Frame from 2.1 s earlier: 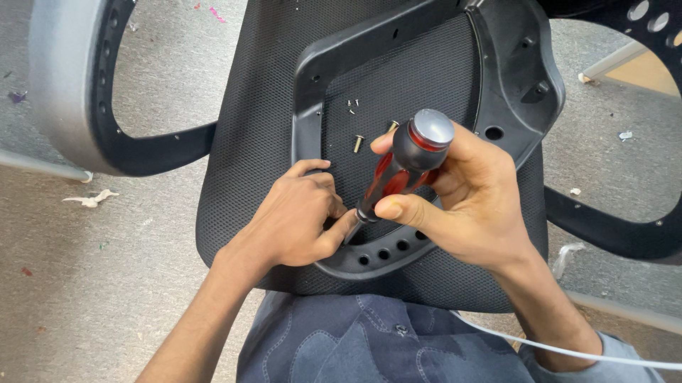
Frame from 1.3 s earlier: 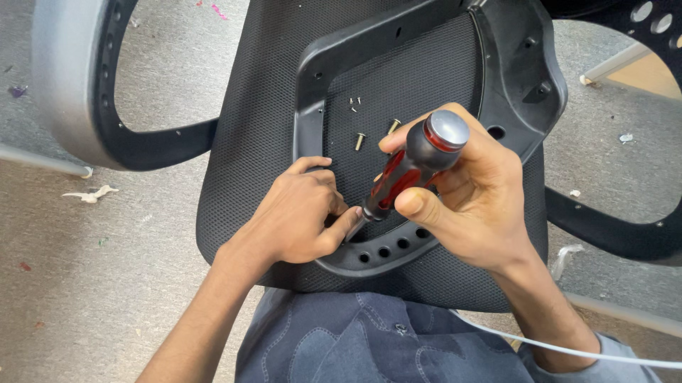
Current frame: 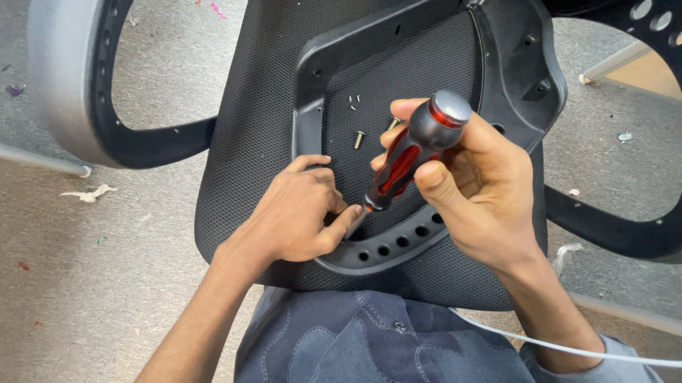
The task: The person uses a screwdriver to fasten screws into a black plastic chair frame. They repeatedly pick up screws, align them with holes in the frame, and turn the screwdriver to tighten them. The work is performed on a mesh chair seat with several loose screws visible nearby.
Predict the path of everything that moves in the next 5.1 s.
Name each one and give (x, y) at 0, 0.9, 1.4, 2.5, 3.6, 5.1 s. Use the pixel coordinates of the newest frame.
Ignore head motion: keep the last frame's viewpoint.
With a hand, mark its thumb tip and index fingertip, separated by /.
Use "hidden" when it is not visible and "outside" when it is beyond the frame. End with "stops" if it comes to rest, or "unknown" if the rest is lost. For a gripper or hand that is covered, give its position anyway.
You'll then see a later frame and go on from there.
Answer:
left hand: (359, 213)/(341, 227) (357, 204)/(333, 228) (356, 205)/(331, 223) (319, 220)/(325, 225) (321, 209)/(324, 225) (322, 209)/(325, 223)
right hand: (420, 176)/(407, 110) (408, 175)/(404, 123) (416, 170)/(414, 117) (410, 176)/(395, 125) (411, 172)/(398, 120) (433, 168)/(406, 113)

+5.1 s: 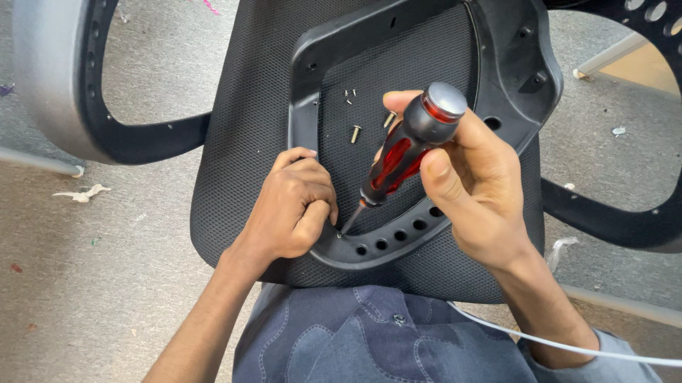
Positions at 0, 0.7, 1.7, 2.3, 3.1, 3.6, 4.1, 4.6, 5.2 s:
red and black screwdriver: (402, 153) (413, 160) (402, 148) (417, 157) (404, 156) (394, 155) (396, 157) (392, 156) (399, 162)
right hand: (430, 164)/(402, 110) (404, 185)/(398, 114) (413, 162)/(414, 96) (415, 171)/(402, 103) (415, 170)/(400, 120) (419, 162)/(392, 115) (415, 178)/(395, 123) (424, 164)/(394, 119) (423, 172)/(393, 119)

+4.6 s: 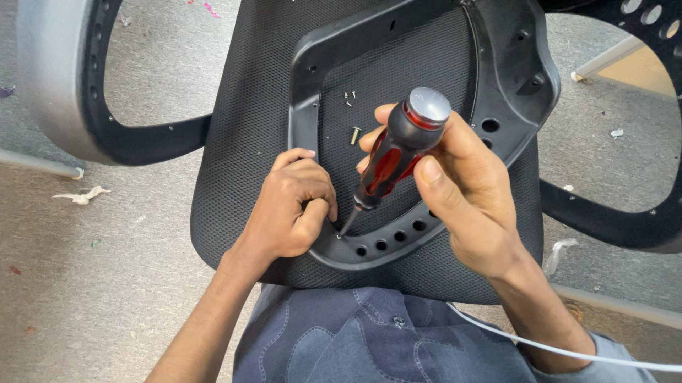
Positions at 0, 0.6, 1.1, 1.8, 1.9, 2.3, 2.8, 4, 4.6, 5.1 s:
red and black screwdriver: (391, 157) (398, 163) (405, 154) (396, 157) (397, 157) (402, 171) (407, 165) (400, 163) (410, 167) (405, 158)
right hand: (423, 166)/(393, 121) (421, 173)/(393, 120) (448, 154)/(401, 109) (440, 157)/(397, 114) (442, 164)/(398, 116) (419, 185)/(399, 119) (429, 176)/(403, 123) (442, 162)/(402, 122) (436, 181)/(401, 134) (448, 153)/(404, 116)

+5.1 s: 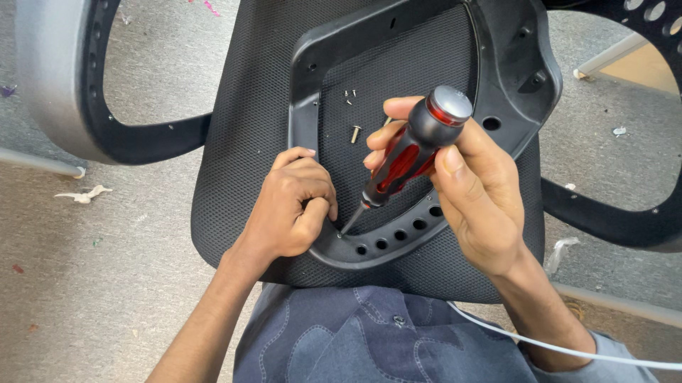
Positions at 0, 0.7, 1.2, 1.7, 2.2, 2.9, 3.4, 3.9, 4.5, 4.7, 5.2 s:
red and black screwdriver: (405, 156) (404, 159) (411, 161) (406, 157) (416, 164) (412, 156) (423, 172) (404, 160) (442, 146) (457, 142) (472, 137)
left hand: (317, 201)/(321, 217) (318, 201)/(321, 217) (318, 202)/(322, 218) (318, 201)/(321, 217) (319, 200)/(322, 216) (317, 201)/(321, 217) (318, 202)/(321, 216) (318, 201)/(321, 217) (320, 198)/(325, 213) (326, 199)/(329, 215) (326, 231)/(347, 227)
right hand: (448, 151)/(404, 114) (444, 159)/(408, 112) (417, 172)/(404, 111) (442, 161)/(411, 109) (430, 175)/(412, 111) (449, 156)/(422, 95) (416, 204)/(415, 82) (426, 171)/(412, 109) (477, 146)/(472, 93) (494, 139)/(491, 87) (510, 126)/(507, 96)

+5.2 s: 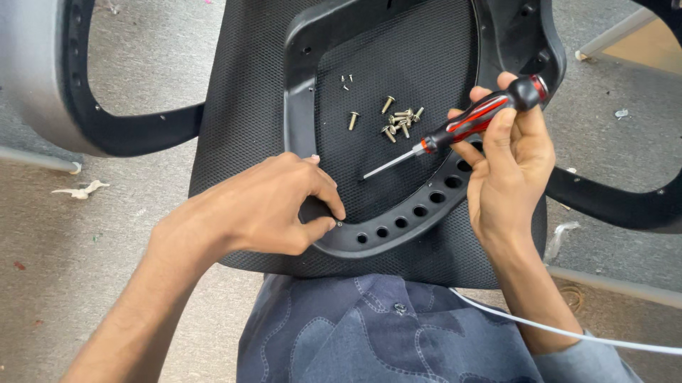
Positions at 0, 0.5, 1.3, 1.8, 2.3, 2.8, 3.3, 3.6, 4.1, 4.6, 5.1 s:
red and black screwdriver: (467, 122) (465, 120) (415, 110) (396, 119) (365, 122) (370, 133) (385, 124) (397, 126) (374, 134) (378, 146) (366, 141)
left hand: (319, 221)/(340, 216) (317, 223)/(325, 223) (317, 207)/(323, 214) (318, 204)/(322, 215) (318, 204)/(320, 216) (317, 206)/(319, 216) (319, 203)/(322, 211) (317, 203)/(323, 210) (319, 204)/(322, 212) (321, 206)/(322, 212) (327, 207)/(330, 213)
right hand: (505, 110)/(502, 78) (503, 112)/(503, 77) (442, 104)/(443, 44) (413, 116)/(415, 54) (388, 118)/(371, 38) (369, 161)/(361, 79) (405, 126)/(375, 67) (422, 130)/(378, 71) (413, 134)/(373, 91) (376, 169)/(360, 113) (391, 151)/(363, 107)

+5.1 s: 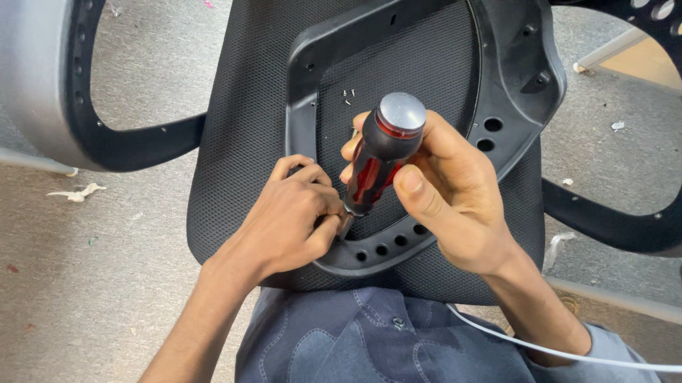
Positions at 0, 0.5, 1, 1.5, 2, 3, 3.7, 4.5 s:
red and black screwdriver: (377, 163) (390, 167) (392, 169) (398, 161) (393, 162) (403, 166) (416, 170) (401, 170)
left hand: (334, 221)/(336, 227) (340, 225)/(322, 238) (338, 222)/(339, 233) stops
right hand: (403, 175)/(373, 127) (409, 193)/(379, 132) (408, 192)/(389, 130) (418, 182)/(381, 125) (416, 178)/(388, 121) (445, 164)/(398, 118) (439, 187)/(396, 123) (413, 195)/(385, 126)

